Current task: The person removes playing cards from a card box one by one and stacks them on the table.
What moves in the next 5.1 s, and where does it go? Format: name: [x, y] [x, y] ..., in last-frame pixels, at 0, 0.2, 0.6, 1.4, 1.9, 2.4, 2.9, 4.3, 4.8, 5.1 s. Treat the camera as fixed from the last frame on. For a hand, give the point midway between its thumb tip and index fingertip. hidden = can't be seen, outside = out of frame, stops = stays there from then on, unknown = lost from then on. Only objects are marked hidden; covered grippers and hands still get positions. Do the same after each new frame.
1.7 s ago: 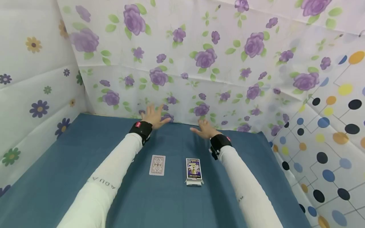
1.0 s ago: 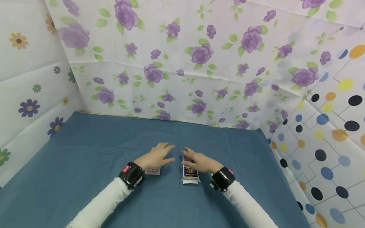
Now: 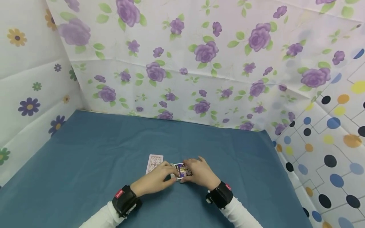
purple playing card box: [182, 171] [183, 171] [183, 168] [182, 162] [184, 161] [184, 159] [186, 162] [185, 164] [183, 162] [181, 164]
red-backed playing card: hidden hidden hidden hidden [171, 157] [155, 148] [150, 164] [153, 171] stops
left hand: [176, 176] [174, 175] [172, 168] [172, 161] [167, 158] [146, 143] [147, 150] [165, 152] [170, 163] [169, 165]
right hand: [180, 169] [180, 169] [181, 167] [181, 161] [182, 161] [183, 159] [184, 162] [183, 163] [179, 162] [179, 163]

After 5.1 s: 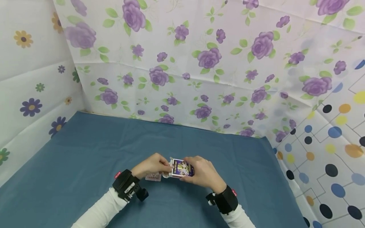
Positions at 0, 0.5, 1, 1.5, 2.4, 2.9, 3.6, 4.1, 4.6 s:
red-backed playing card: hidden [167, 163] [161, 158] [152, 167] [155, 170] [156, 177] stops
left hand: [169, 169] [160, 161] [151, 155] [147, 158] [149, 160] [171, 166] [171, 171] [170, 166] [158, 161]

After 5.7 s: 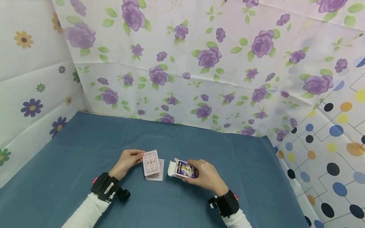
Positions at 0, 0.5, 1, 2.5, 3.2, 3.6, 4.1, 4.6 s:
red-backed playing card: [151, 163] [152, 168] [154, 170] [151, 175] [151, 175] [151, 175] [151, 175] hidden
red-backed playing card: hidden hidden hidden hidden [166, 166] [162, 161] [152, 162] [149, 167]
left hand: [144, 152] [148, 156] [149, 159] [168, 172] [163, 167] [156, 160] [148, 151] [146, 155]

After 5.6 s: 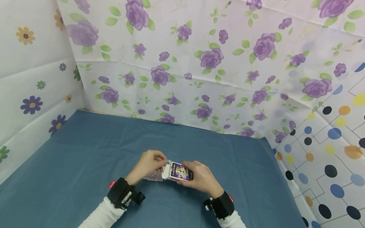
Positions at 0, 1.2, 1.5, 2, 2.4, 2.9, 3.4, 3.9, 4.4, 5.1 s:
red-backed playing card: hidden hidden [169, 168] [168, 162] [168, 159] [157, 163] [153, 166] [149, 166] [151, 169] [152, 167]
left hand: [165, 160] [168, 173] [167, 168] [161, 160] [158, 156] [149, 152] [146, 155] [144, 154] [145, 157] [151, 157]

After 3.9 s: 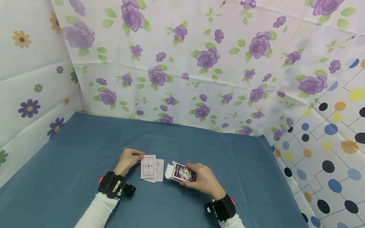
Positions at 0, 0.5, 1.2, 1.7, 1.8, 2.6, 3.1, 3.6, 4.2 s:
red-backed playing card: [148, 167] [150, 169] [152, 168] [152, 170] [152, 170] [156, 169] [156, 172] [153, 169] [152, 169]
left hand: [143, 155] [144, 157] [150, 157] [148, 159] [148, 159] [157, 159] [157, 164] [148, 160] [147, 163]

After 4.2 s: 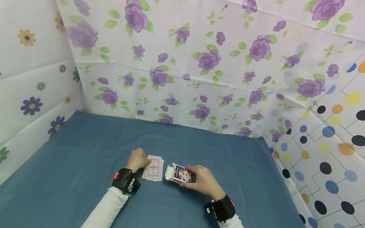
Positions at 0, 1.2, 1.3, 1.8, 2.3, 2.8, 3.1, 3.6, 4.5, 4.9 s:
red-backed playing card: hidden hidden hidden [167, 163] [165, 159] [157, 157] [154, 161] [152, 167] [154, 175] [154, 175]
left hand: [148, 162] [169, 170] [169, 169] [161, 160] [155, 153] [148, 149] [148, 150] [149, 156] [170, 167] [168, 173]

